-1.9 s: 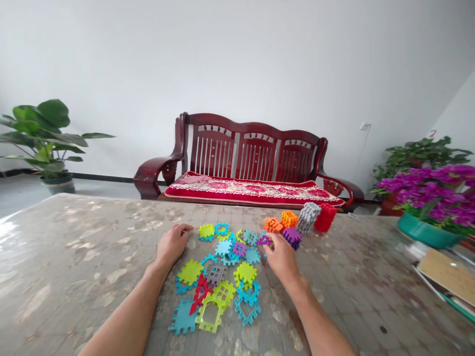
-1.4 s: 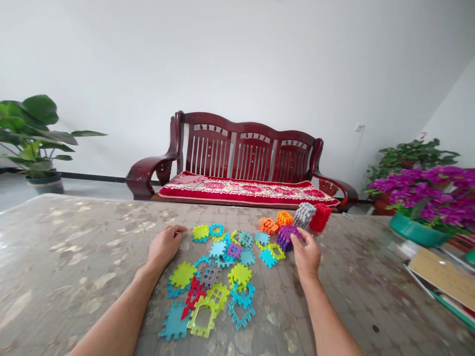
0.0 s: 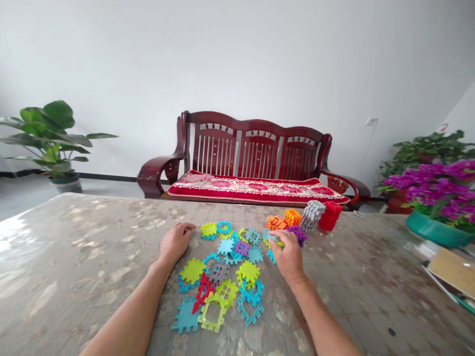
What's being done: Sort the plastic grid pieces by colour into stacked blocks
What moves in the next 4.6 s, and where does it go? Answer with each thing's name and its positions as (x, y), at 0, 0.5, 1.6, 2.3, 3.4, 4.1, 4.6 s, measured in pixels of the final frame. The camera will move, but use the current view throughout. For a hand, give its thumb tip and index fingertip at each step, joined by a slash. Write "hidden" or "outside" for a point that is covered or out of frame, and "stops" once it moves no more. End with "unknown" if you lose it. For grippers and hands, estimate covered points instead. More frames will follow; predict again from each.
purple grid piece: (211, 278) (211, 278) (216, 280) (220, 278) (251, 238) (284, 226) (296, 231)
right hand: (272, 238)/(270, 234) (249, 253)/(243, 244) (227, 269)/(218, 271) (225, 279)/(224, 276) (258, 245)/(256, 241) (291, 232)/(291, 231) (309, 235)/(309, 234)

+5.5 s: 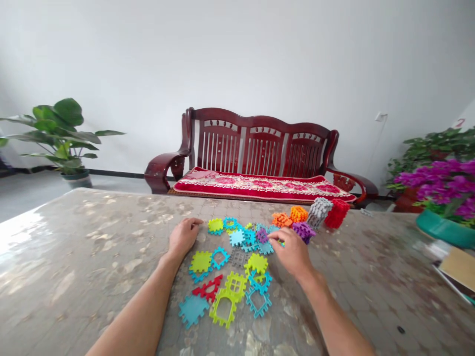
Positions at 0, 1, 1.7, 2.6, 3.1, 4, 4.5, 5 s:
red triangular grid piece: (209, 290) (226, 257) (263, 236) (272, 252) (270, 251) (272, 249) (274, 247) (323, 212)
right hand: (273, 239)/(269, 240) (238, 258)/(235, 260) (269, 240)/(269, 235) (279, 238)/(271, 232) (278, 257)/(269, 246) (279, 255)/(278, 251) (284, 254)/(282, 253) (329, 222)/(327, 221)

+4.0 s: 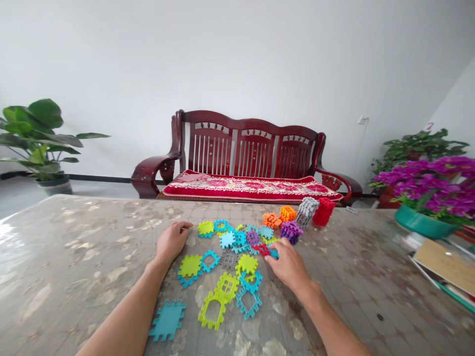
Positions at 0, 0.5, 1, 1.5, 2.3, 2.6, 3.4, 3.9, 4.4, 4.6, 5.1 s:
red triangular grid piece: (262, 249) (263, 247) (309, 211) (328, 202) stops
solid lime green piece: (247, 264) (247, 264) (247, 264) (247, 264) (247, 264) (247, 264) (247, 264) (231, 262) stops
solid teal piece: (168, 320) (168, 320) (168, 320) (168, 320) (168, 320) (168, 320) (168, 320) (179, 312) (191, 305) stops
solid lime green piece: (190, 265) (190, 265) (190, 265) (190, 265) (190, 265) (190, 265) (194, 267) (195, 266) (203, 262) stops
left hand: (185, 230)/(191, 227) (191, 229)/(194, 225) (192, 227)/(194, 224) (195, 220)/(194, 218) (193, 220)/(194, 219) (190, 225)/(194, 221) (210, 226)/(211, 219) (211, 224)/(213, 219) (215, 218)/(218, 215) (197, 222)/(198, 216) (187, 237)/(190, 228)
right hand: (269, 255)/(269, 251) (274, 254)/(272, 253) (316, 220)/(314, 219) (335, 208)/(334, 208) (330, 207)/(328, 203) (273, 261)/(270, 244) (261, 246)/(261, 235) (254, 237)/(251, 229) (248, 231)/(241, 226) (262, 237)/(257, 231) (263, 246)/(258, 237)

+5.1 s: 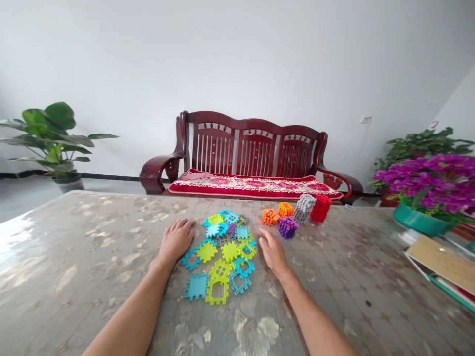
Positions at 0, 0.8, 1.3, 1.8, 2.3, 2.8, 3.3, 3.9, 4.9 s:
lime green frame piece: (247, 249) (247, 250) (263, 239) (266, 239) stops
lime green frame piece: hidden hidden (245, 236) (245, 236) (245, 236) (245, 236) (243, 234) (246, 238) (269, 236)
right hand: (262, 239)/(257, 231) (258, 260)/(247, 254) (269, 237)/(267, 232) (267, 243)/(268, 230) (263, 242)/(263, 231) (245, 241)/(248, 224) (251, 237)/(242, 225) (251, 243)/(249, 228) (277, 244)/(270, 223)

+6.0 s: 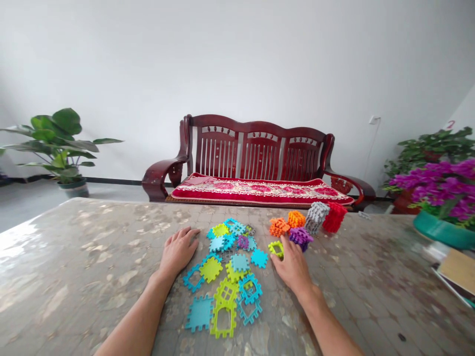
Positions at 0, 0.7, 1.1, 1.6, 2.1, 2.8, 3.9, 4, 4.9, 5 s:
solid lime green piece: (237, 271) (237, 271) (237, 271) (237, 271) (236, 262) (277, 247) stops
solid pale blue piece: (240, 262) (240, 261) (247, 246) (240, 255) stops
right hand: (276, 253)/(280, 237) (246, 271)/(241, 249) (256, 252)/(253, 246) (234, 282)/(240, 251) (240, 273)/(241, 250) (281, 252)/(285, 236) (268, 264)/(255, 251) (263, 264)/(250, 253) (246, 270)/(239, 272) (246, 270)/(240, 273)

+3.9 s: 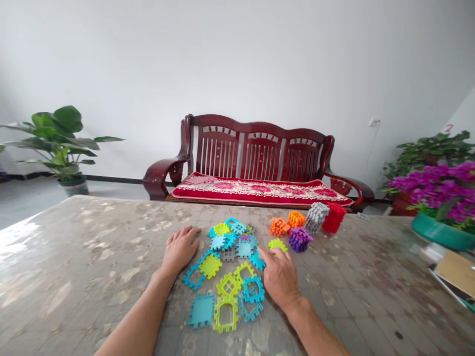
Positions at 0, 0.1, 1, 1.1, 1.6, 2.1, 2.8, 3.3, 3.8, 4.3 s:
lime green frame piece: (245, 273) (245, 273) (244, 274) (243, 274) (244, 274) (245, 274) (251, 253) (253, 254) (278, 242) (277, 245)
right hand: (268, 263)/(256, 250) (263, 263)/(251, 252) (247, 269)/(240, 271) (247, 269)/(241, 272) (248, 269)/(243, 270) (249, 266)/(246, 268) (260, 259)/(253, 242) (254, 264)/(252, 241) (276, 248)/(282, 237) (276, 251)/(284, 239)

